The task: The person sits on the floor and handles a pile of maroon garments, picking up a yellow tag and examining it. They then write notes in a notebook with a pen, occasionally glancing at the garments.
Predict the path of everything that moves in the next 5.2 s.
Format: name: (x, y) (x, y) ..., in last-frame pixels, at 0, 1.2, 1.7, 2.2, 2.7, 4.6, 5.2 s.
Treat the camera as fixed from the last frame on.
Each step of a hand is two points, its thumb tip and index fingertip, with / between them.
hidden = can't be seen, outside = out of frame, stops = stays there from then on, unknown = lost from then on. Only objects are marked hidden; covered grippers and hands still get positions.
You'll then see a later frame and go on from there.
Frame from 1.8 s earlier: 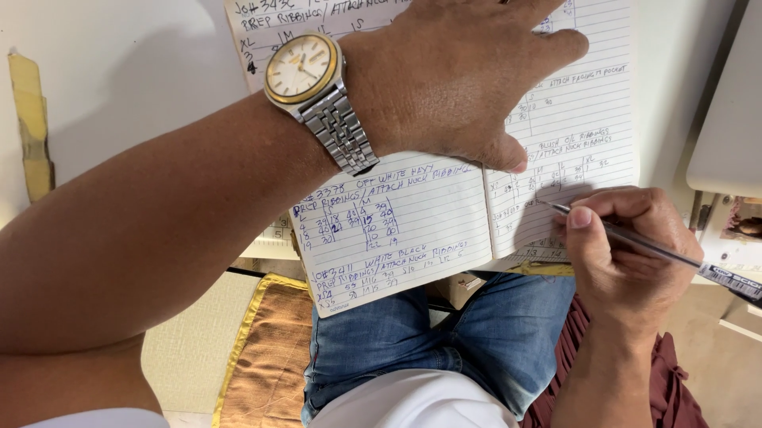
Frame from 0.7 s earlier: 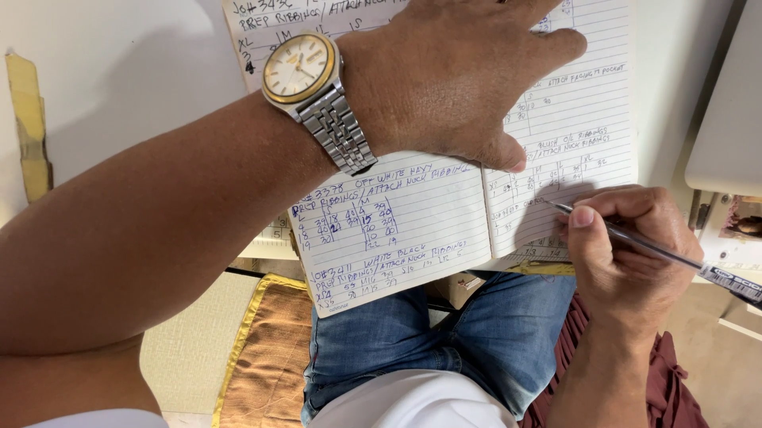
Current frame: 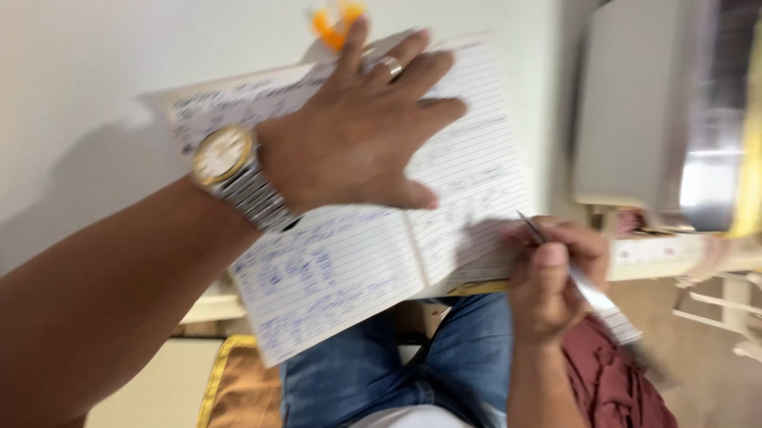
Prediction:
ballpoint pen: (583, 289) (489, 232) (627, 302) (589, 263) (581, 255) (570, 249) (575, 248)
open lined notebook: (363, 184) (352, 165) (377, 171) stops
left hand: (434, 206)/(453, 115) (426, 158)/(448, 97) (439, 184)/(442, 115) (435, 176)/(440, 122) (436, 171)/(427, 123) unknown
right hand: (548, 246)/(547, 233) (470, 204)/(484, 161) (582, 255)/(552, 216) (529, 225)/(519, 225) (521, 222)/(523, 230) (515, 214)/(526, 225) (521, 215)/(527, 226)

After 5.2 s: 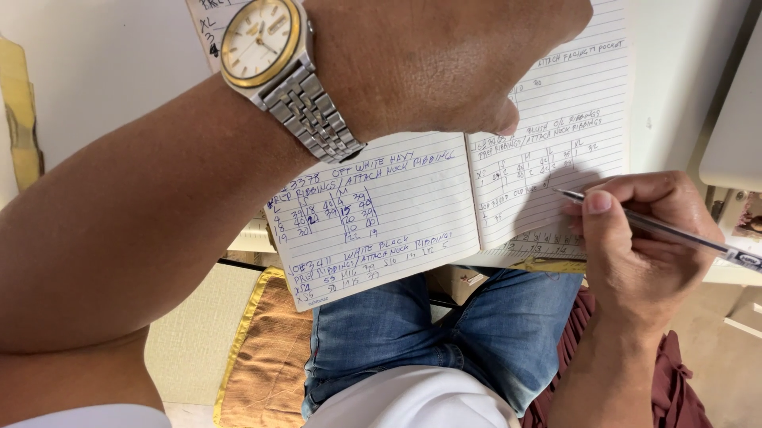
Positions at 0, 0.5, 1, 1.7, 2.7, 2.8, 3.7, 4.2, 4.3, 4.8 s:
ballpoint pen: (667, 231) (666, 233) (699, 246) (694, 235) (681, 234) (679, 231) (682, 228) (681, 227) (681, 227) (727, 237)
right hand: (602, 182)/(605, 196) (593, 182)/(601, 196) (649, 202)/(648, 213) (607, 180)/(610, 195) (601, 178)/(601, 194) (604, 176)/(602, 193) (612, 175)/(611, 191) (606, 173)/(608, 190) (608, 173)/(610, 190) (688, 192)/(684, 199)

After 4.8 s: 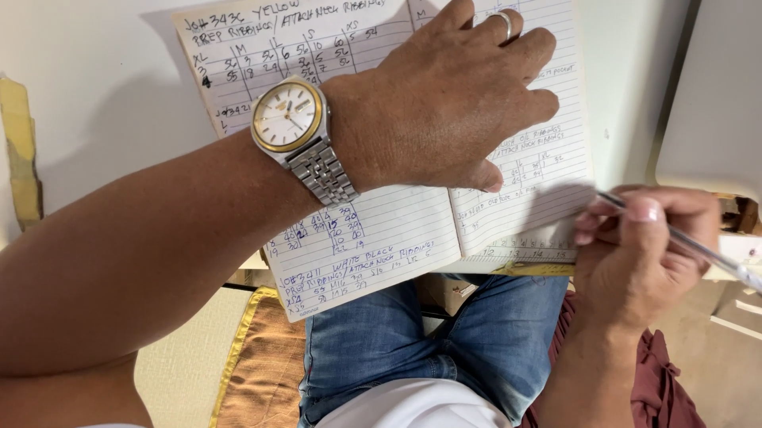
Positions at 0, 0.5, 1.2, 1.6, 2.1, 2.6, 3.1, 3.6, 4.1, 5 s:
ballpoint pen: (685, 240) (659, 330) (674, 243) (655, 225) (649, 225) (650, 227) (653, 226) (657, 224) (658, 224) (694, 232)
left hand: (485, 186)/(510, 117) (484, 197)/(514, 132) (482, 200)/(530, 120) (480, 194)/(530, 119) (480, 193)/(535, 117) (480, 195)/(530, 118) (480, 195)/(531, 119) (479, 194)/(531, 117) (479, 194)/(532, 117) (479, 200)/(521, 142)
right hand: (647, 201)/(645, 206) (595, 283)/(584, 277) (616, 202)/(612, 205) (585, 182)/(587, 200) (576, 185)/(578, 200) (577, 183)/(581, 198) (582, 182)/(584, 197) (583, 178)/(586, 194) (585, 177)/(590, 195) (654, 194)/(649, 201)

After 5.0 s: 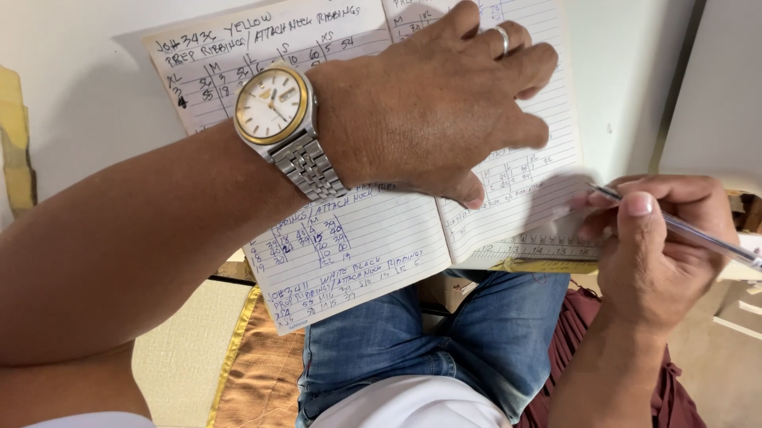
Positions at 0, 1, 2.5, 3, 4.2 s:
ballpoint pen: (688, 231) (663, 218) (669, 216) (694, 221) (673, 216)
left hand: (470, 201)/(511, 141) (467, 203)/(496, 184) (467, 204)/(497, 185) (466, 201)/(494, 189) (479, 205)/(506, 185)
right hand: (647, 193)/(644, 198) (583, 175)/(588, 190) (590, 170)/(596, 184) (631, 179)/(629, 193) (597, 172)/(604, 186)

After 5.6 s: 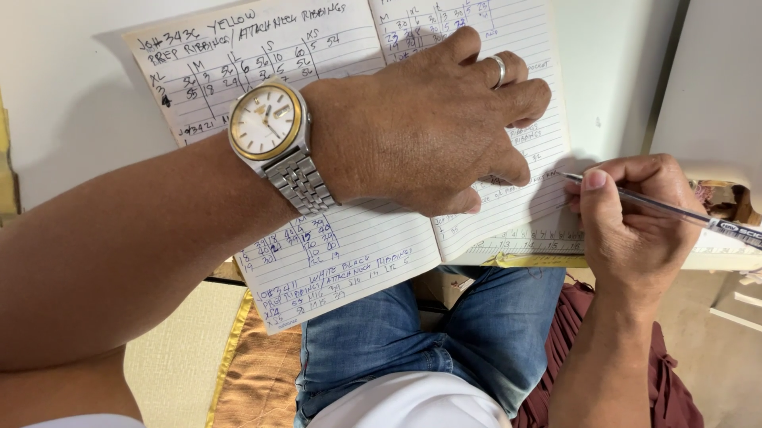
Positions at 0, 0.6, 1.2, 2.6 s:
ballpoint pen: (669, 209) (671, 208) (673, 206) (521, 311)
left hand: (469, 206)/(502, 184) (467, 207)/(495, 185) (464, 207)/(493, 184) (438, 206)/(488, 114)
right hand: (596, 164)/(601, 179) (602, 161)/(603, 179) (603, 159)/(605, 177) (495, 245)/(503, 232)

